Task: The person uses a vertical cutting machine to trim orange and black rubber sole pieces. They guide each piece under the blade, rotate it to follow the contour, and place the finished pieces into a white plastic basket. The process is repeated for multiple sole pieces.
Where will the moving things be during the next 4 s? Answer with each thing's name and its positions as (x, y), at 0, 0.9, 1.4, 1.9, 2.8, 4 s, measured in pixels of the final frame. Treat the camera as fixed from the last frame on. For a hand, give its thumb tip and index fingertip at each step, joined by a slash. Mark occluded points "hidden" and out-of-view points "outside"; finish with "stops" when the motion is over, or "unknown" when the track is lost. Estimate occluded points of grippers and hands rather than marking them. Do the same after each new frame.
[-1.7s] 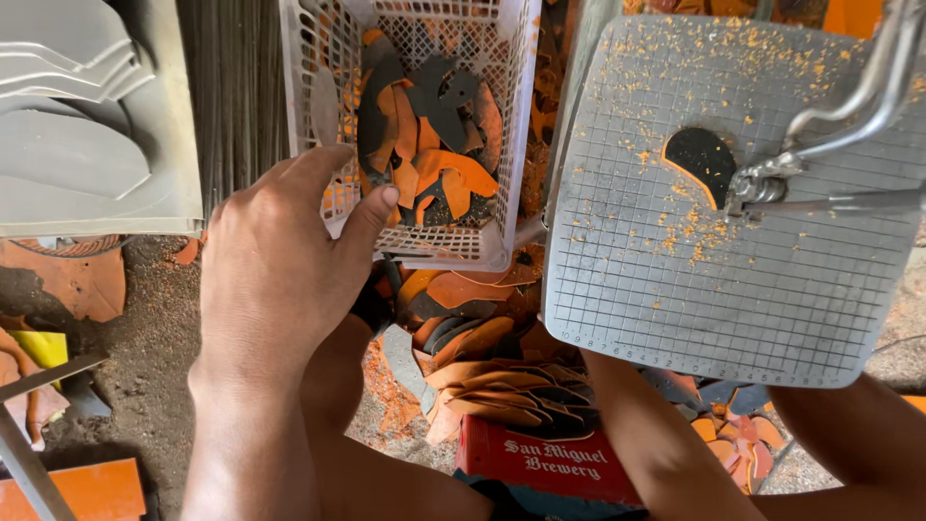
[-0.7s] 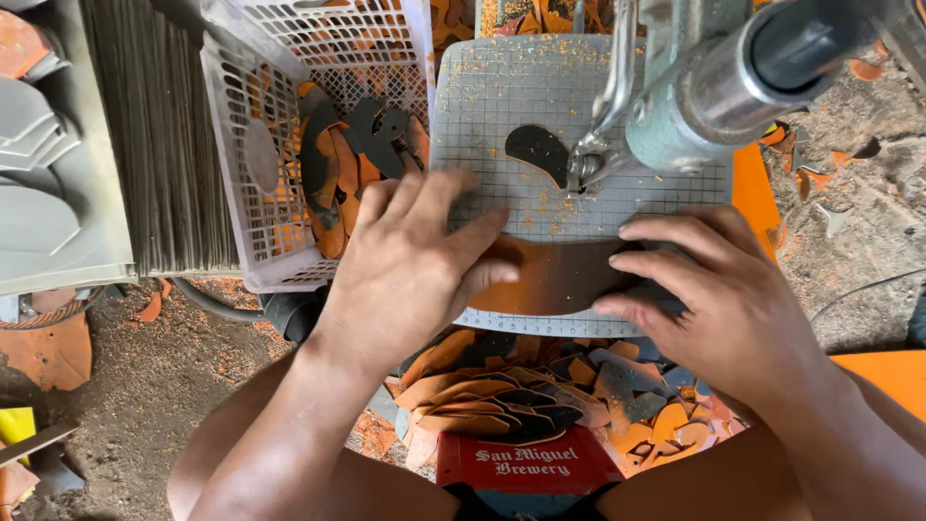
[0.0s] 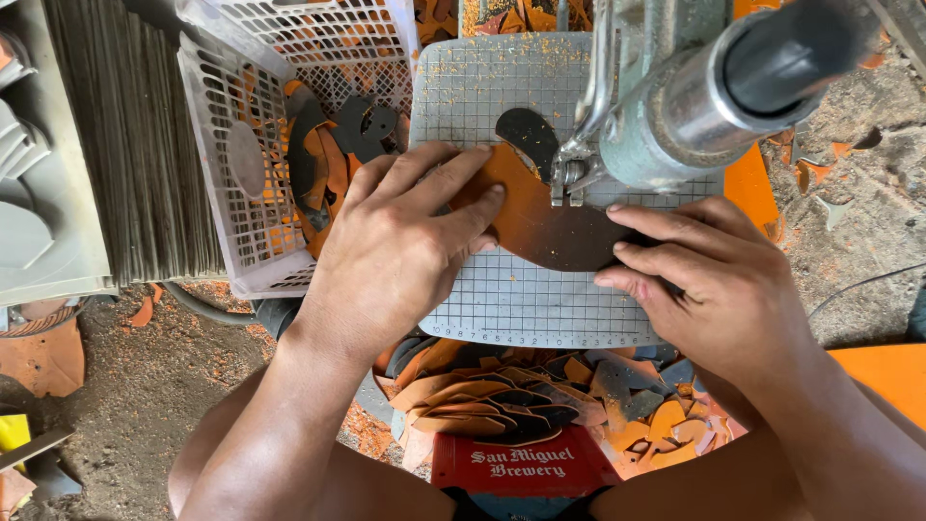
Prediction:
orange rubber sole piece: (553, 229) (555, 216) (562, 213) (563, 210) (556, 220) (557, 180)
left hand: (478, 241)/(490, 194) (517, 264)/(507, 212) (539, 263)/(513, 238) (557, 261)/(528, 245) (506, 302)/(507, 256) (578, 297)/(536, 255)
right hand: (617, 280)/(618, 259) (637, 222)/(654, 179) (639, 173)/(658, 133) (705, 101)/(723, 87) (593, 243)/(618, 200) (605, 212)/(605, 155)

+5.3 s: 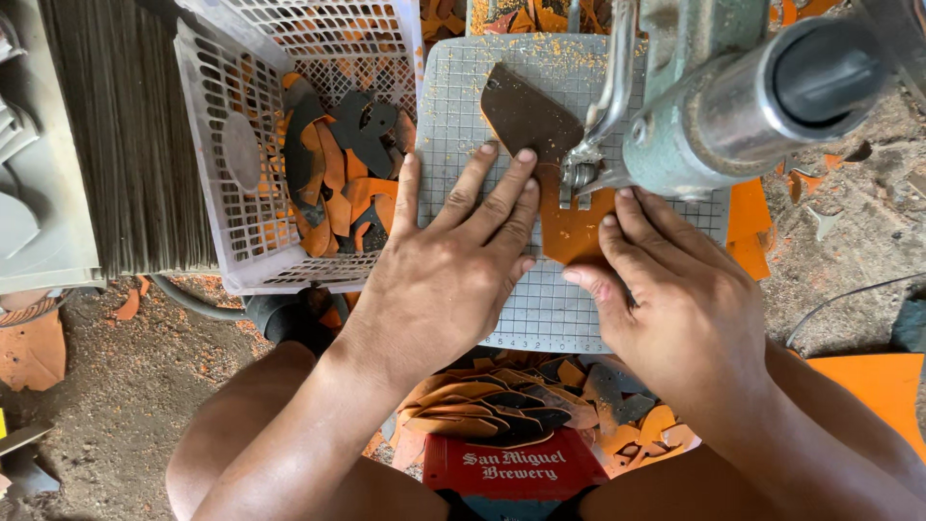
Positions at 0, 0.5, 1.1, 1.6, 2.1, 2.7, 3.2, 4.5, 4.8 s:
orange rubber sole piece: (557, 166) (551, 155) (545, 142) (535, 135) (529, 127) (524, 122) (517, 103) hidden hidden
left hand: (529, 263)/(528, 192) (534, 263)/(525, 186) (534, 258)/(524, 179) (534, 256)/(520, 180) (531, 249)/(518, 171) (533, 243)/(517, 170) (525, 235)/(512, 160) (256, 244)/(217, 213) (261, 245)/(220, 217)
right hand: (579, 272)/(609, 224) (590, 251)/(612, 203) (596, 238)/(612, 190) (607, 216)/(614, 178) (604, 207)/(610, 180) (603, 192)/(617, 156) (628, 139)/(625, 123) (473, 242)/(474, 202) (458, 350)/(429, 298)

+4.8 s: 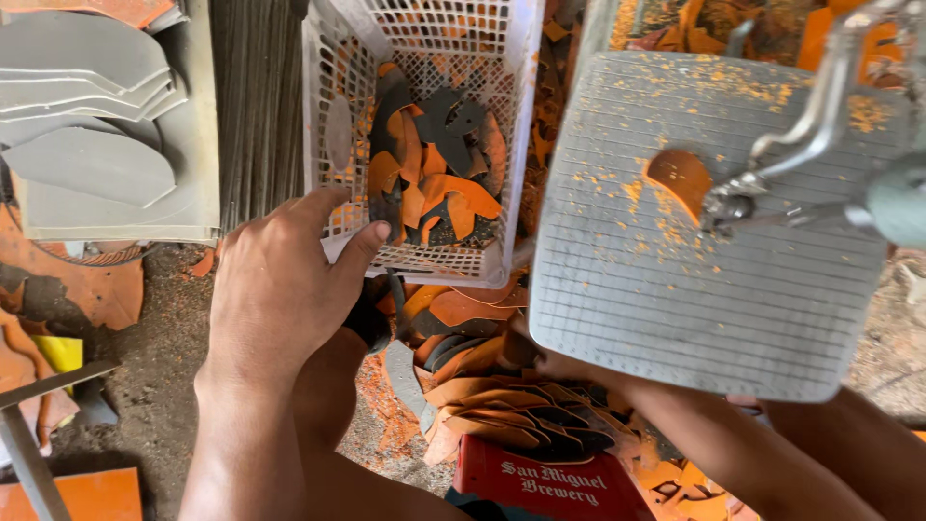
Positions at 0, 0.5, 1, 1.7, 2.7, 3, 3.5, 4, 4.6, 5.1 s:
black rubber sole piece: hidden (752, 375) (716, 287) (732, 263) (733, 255) (727, 251) (723, 242) (719, 235) (715, 235) (714, 228)
left hand: (382, 228)/(344, 196) (642, 409)/(646, 326) (662, 347)/(661, 267) (687, 314)/(677, 243) (658, 284)/(669, 211) (652, 263)/(660, 190) (642, 225)/(648, 148) (647, 204)/(636, 124) (678, 324)/(664, 246) (686, 307)/(664, 226)
right hand: (522, 358)/(498, 301) (729, 448)/(782, 320) (784, 328)/(784, 273) (801, 279)/(796, 240) (761, 300)/(807, 252) (742, 304)/(800, 261) (715, 305)/(787, 278) (692, 296)/(771, 264) (756, 337)/(766, 296) (734, 339)/(742, 297)

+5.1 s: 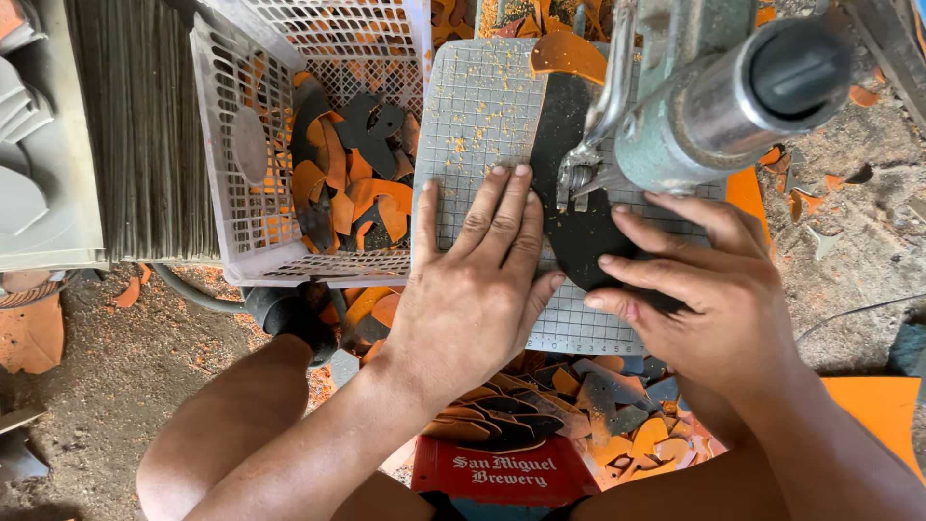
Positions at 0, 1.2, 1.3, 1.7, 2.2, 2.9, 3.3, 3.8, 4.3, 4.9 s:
black rubber sole piece: (576, 203) (574, 190) (573, 188) (570, 188) (571, 173) (573, 164) (575, 148) (578, 138) (581, 128) (516, 86)
left hand: (558, 279)/(531, 204) (536, 215)/(533, 143) (540, 210)/(535, 131) (579, 278)/(525, 212) (557, 261)/(524, 189) (553, 242)/(528, 166) (548, 228)/(531, 148) (546, 213)/(534, 134) (543, 202)/(535, 122) (445, 124)/(415, 92)
right hand: (611, 305)/(607, 263) (533, 279)/(569, 237) (531, 279)/(569, 234) (604, 259)/(608, 198) (584, 252)/(605, 197) (587, 237)/(604, 192) (597, 224)/(599, 187) (599, 218)/(602, 188) (604, 216)/(603, 188) (691, 194)/(705, 172)

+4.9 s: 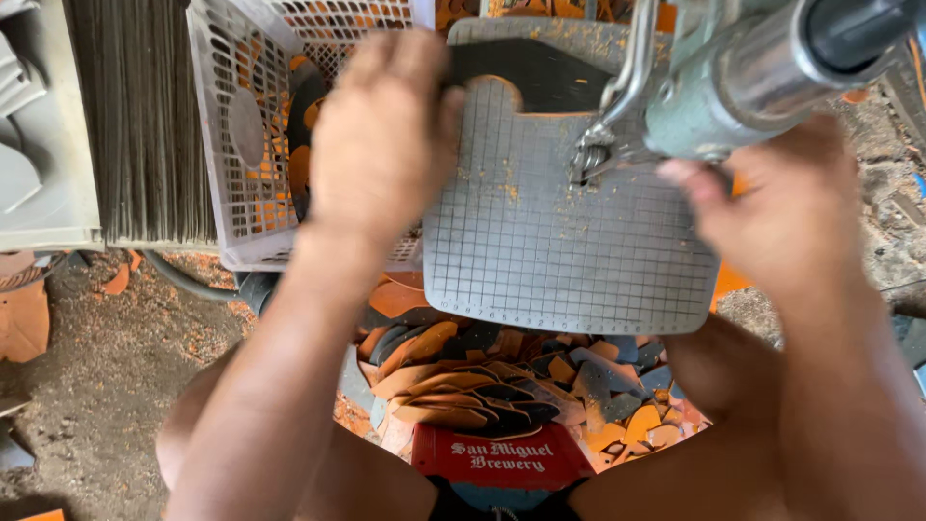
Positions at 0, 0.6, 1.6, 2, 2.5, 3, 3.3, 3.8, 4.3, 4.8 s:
black rubber sole piece: (524, 69) (307, 147) stops
black rubber sole piece: hidden hidden (581, 359) (743, 248) (616, 242) (557, 226) (560, 213) (562, 204) (568, 200) (579, 199)
left hand: (455, 104)/(426, 70) (231, 156)/(188, 150) (357, 182)/(317, 172) (395, 189)/(362, 179) (571, 347)/(568, 267) (509, 261)/(507, 191) (505, 240)/(514, 175) (512, 229)/(518, 164) (531, 244)/(521, 178) (552, 248)/(528, 195)
right hand: (696, 180)/(710, 158) (517, 294)/(531, 275) (655, 364)/(647, 329) (683, 314)/(690, 299) (687, 236)/(646, 186) (610, 287)/(606, 249) (606, 277)/(608, 240) (611, 262)/(609, 229) (647, 224)/(634, 205) (645, 205)/(660, 163)

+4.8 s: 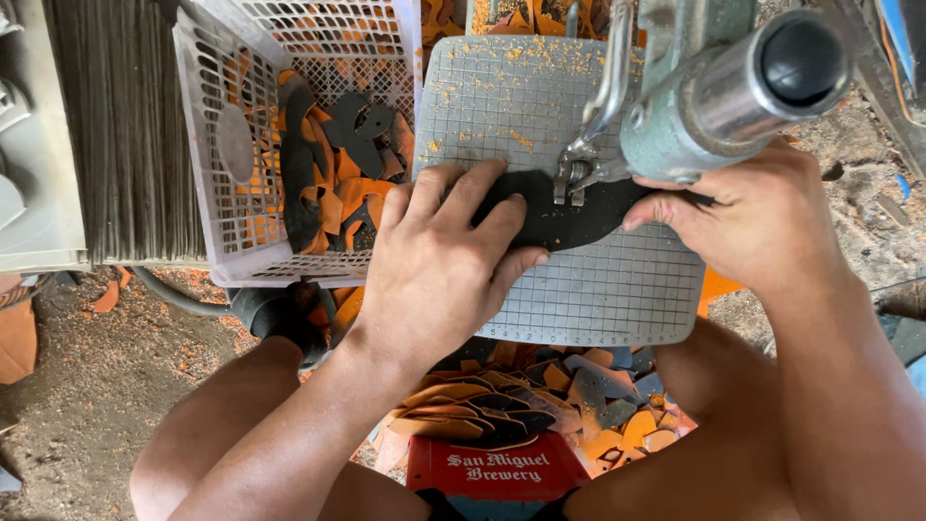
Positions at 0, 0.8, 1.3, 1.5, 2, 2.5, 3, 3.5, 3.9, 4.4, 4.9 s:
black rubber sole piece: (564, 211) (572, 203) (555, 219) (553, 218) (559, 195) (558, 179) (554, 170) (551, 163) (549, 166) (543, 161) (540, 152)
left hand: (539, 260)/(513, 209) (567, 255)/(536, 215) (497, 296)/(505, 234) (506, 299)/(501, 246) (545, 305)/(517, 257) (563, 296)/(529, 235) (587, 287)/(539, 229) (575, 310)/(533, 190) (513, 270)/(514, 205) stops
right hand: (630, 215)/(643, 174) (681, 119)/(694, 109) (585, 259)/(605, 221) (573, 269)/(600, 227) (579, 249)/(605, 210) (590, 231)/(601, 186) (604, 221)/(600, 185) (568, 270)/(595, 226) (558, 274)/(595, 223) (572, 263)/(602, 211) (585, 252)/(602, 201)

